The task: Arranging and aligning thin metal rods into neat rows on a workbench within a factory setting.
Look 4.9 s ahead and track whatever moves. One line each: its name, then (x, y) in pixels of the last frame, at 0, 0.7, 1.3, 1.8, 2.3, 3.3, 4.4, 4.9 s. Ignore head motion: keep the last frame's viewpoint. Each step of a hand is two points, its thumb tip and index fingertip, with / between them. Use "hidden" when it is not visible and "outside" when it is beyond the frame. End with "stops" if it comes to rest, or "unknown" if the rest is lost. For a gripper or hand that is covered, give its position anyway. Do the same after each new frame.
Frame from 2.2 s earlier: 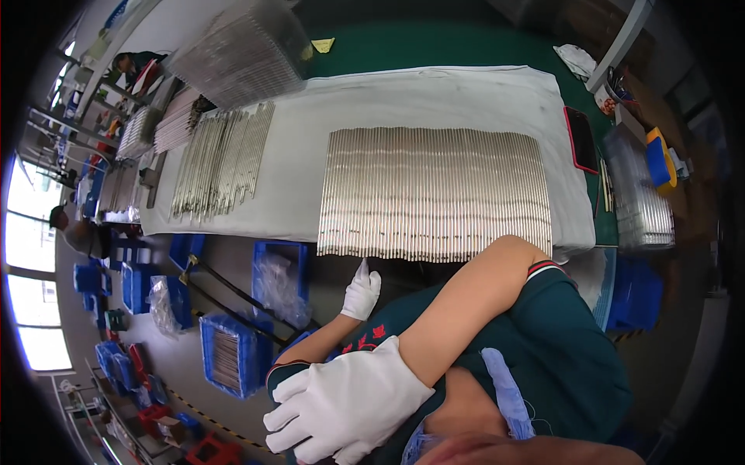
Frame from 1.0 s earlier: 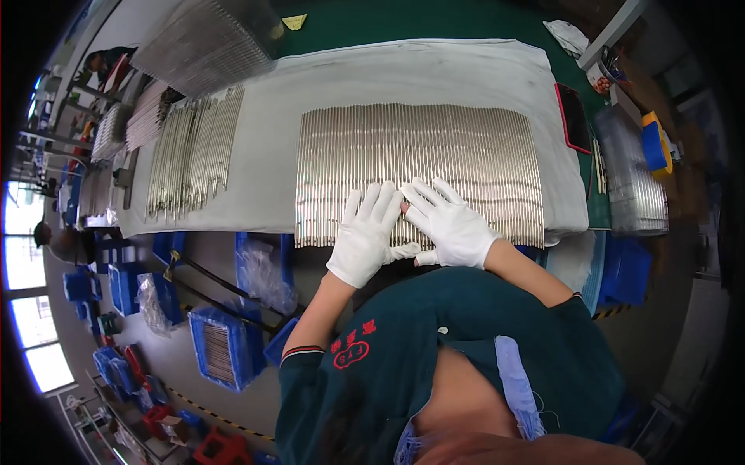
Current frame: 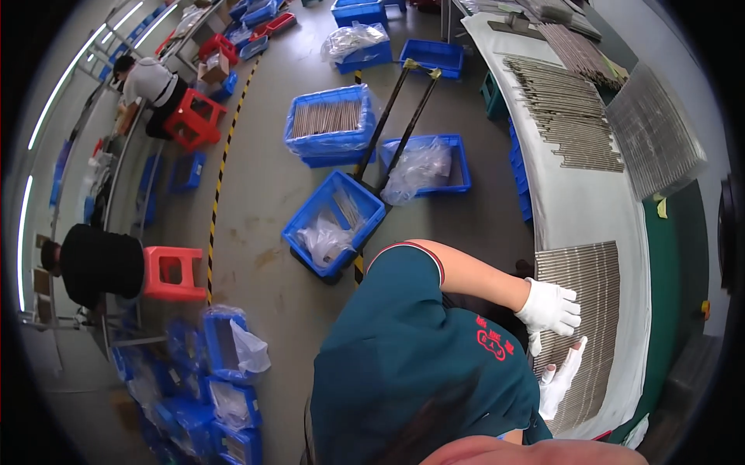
left hand: (526, 352)/(564, 329) (525, 372)/(563, 354) (530, 271)/(548, 236) (538, 224)/(557, 207) (561, 296)/(582, 279) (555, 287)/(576, 267) (517, 344)/(558, 324) (514, 329)/(543, 331)
right hand: (549, 364)/(578, 341) (571, 365)/(598, 345) (555, 374)/(585, 364) (534, 366)/(562, 358) (529, 357)/(554, 332) (537, 381)/(565, 370) (513, 354)/(543, 339) (532, 362)/(559, 349)

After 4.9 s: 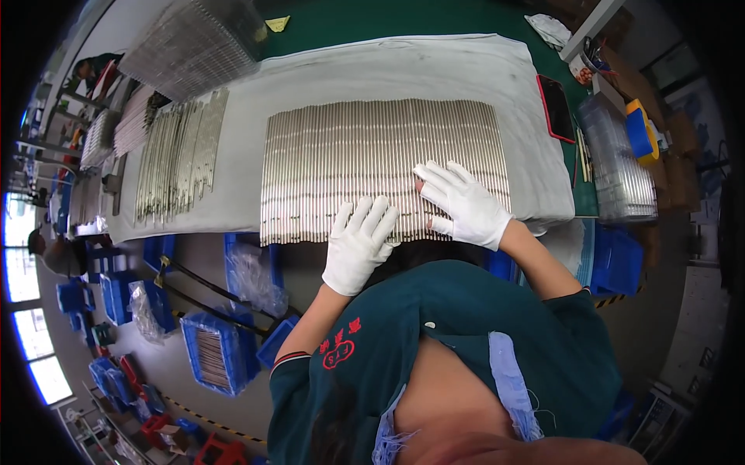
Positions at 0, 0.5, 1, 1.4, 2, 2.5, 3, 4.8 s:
row of thin metal rods: (384, 167) (385, 169) (379, 167) (378, 166) (374, 171) (375, 172) (360, 171) (365, 168)
left hand: (389, 242)/(393, 210) (391, 242)/(393, 211) (405, 240)/(394, 211) (402, 236)/(395, 209) (404, 231)/(395, 212) (409, 234)/(396, 215) (226, 266)/(211, 253) (275, 231)/(316, 243)
right hand: (429, 223)/(421, 183) (396, 127)/(392, 101) (394, 131)/(390, 105) (395, 130)/(391, 105) (389, 150)/(382, 118) (390, 138)/(382, 105) (421, 227)/(399, 183) unknown

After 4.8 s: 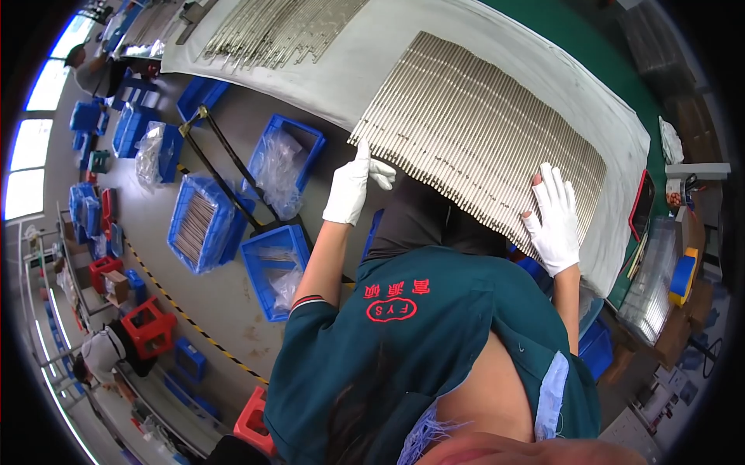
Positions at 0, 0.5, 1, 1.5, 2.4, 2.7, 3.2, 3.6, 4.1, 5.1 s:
row of thin metal rods: (482, 137) (481, 140) (481, 141) (482, 140) (484, 139) (489, 147) (495, 150) (501, 153) (493, 154) (494, 155)
left hand: (359, 139)/(388, 173) (331, 129)/(365, 156) (332, 129)/(365, 162) (325, 123)/(358, 153) (384, 148)/(402, 185) (389, 150)/(408, 186) (421, 188)/(424, 210) (469, 219)/(472, 225) (462, 230)/(458, 243) (459, 228)/(459, 238)

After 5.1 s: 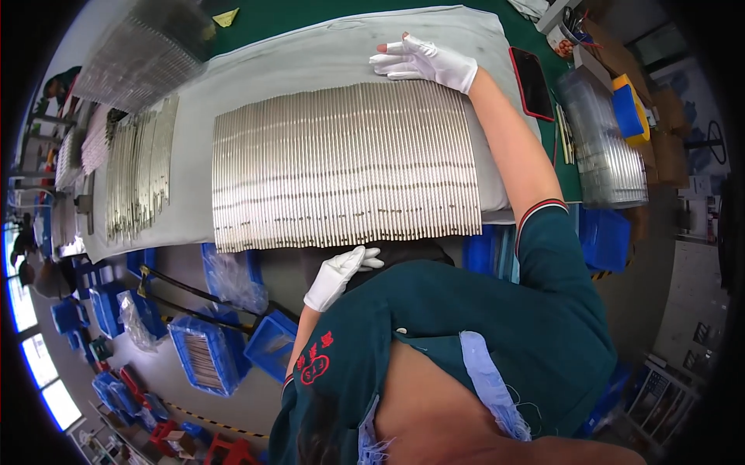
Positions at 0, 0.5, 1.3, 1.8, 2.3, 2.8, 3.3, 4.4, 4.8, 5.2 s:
row of thin metal rods: (347, 163) (336, 164) (333, 159) (302, 205) (313, 172) (332, 127) (327, 139) (344, 162) (350, 166) (355, 171)
left hand: (359, 248)/(374, 252) (358, 264)/(371, 252) (353, 255)/(369, 242) (311, 260)/(345, 251) (262, 277)/(271, 244) (301, 144)/(279, 118) (299, 145)/(282, 129) (327, 271)/(339, 260) (451, 255)/(459, 245) (481, 231)/(491, 230)
right hand: (402, 32)/(376, 51) (343, 40)/(328, 59) (344, 161)/(325, 128) (364, 260)/(320, 223) (382, 179)/(343, 125) (351, 93)/(325, 74) (351, 152)/(313, 132) (449, 130)/(446, 98) (414, 96)/(417, 73) (413, 95)/(418, 79)

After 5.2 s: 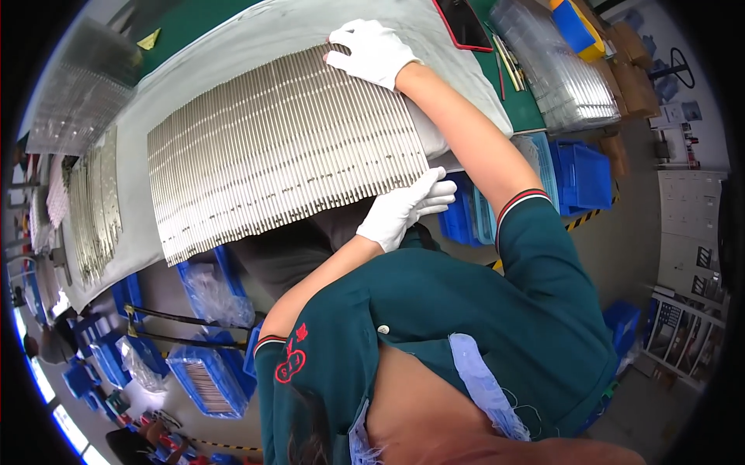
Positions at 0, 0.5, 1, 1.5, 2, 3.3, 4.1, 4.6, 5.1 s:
left hand: (430, 173)/(444, 173) (439, 184)/(447, 193) (434, 174)/(435, 190) (429, 178)/(434, 181) (427, 177)/(431, 182) (421, 180)/(423, 184) (414, 180)/(418, 186) (416, 181)/(420, 180) (411, 184)/(416, 190)
right hand: (327, 57)/(333, 42) (400, 94)/(391, 60) (436, 135)/(425, 112) (427, 160)/(413, 127) (425, 159)/(410, 130) (422, 163)/(403, 139) (425, 162)/(402, 143) stops

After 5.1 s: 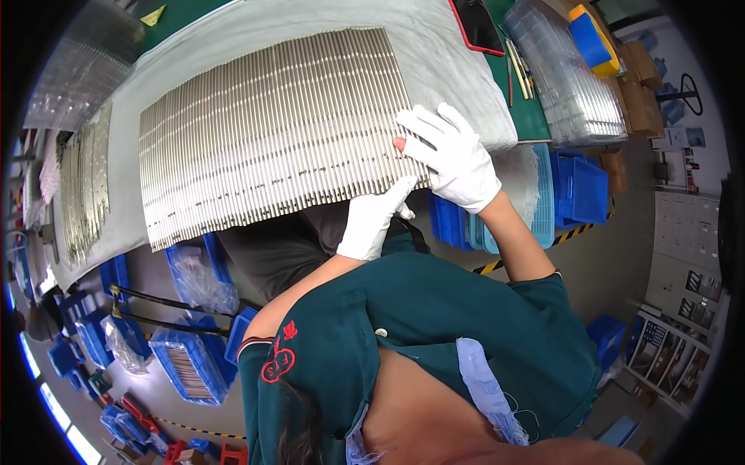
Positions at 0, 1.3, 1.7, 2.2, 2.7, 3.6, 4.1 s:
left hand: (407, 183)/(411, 189) (403, 182)/(410, 191) (406, 185)/(410, 196) (401, 180)/(407, 191) (405, 183)/(409, 196) (393, 183)/(396, 190) (396, 183)/(398, 191)
right hand: (421, 159)/(398, 142) (415, 164)/(391, 146) (414, 168)/(390, 146) (413, 168)/(390, 144) (415, 168)/(390, 146) (409, 167)/(387, 147) (449, 178)/(422, 119)

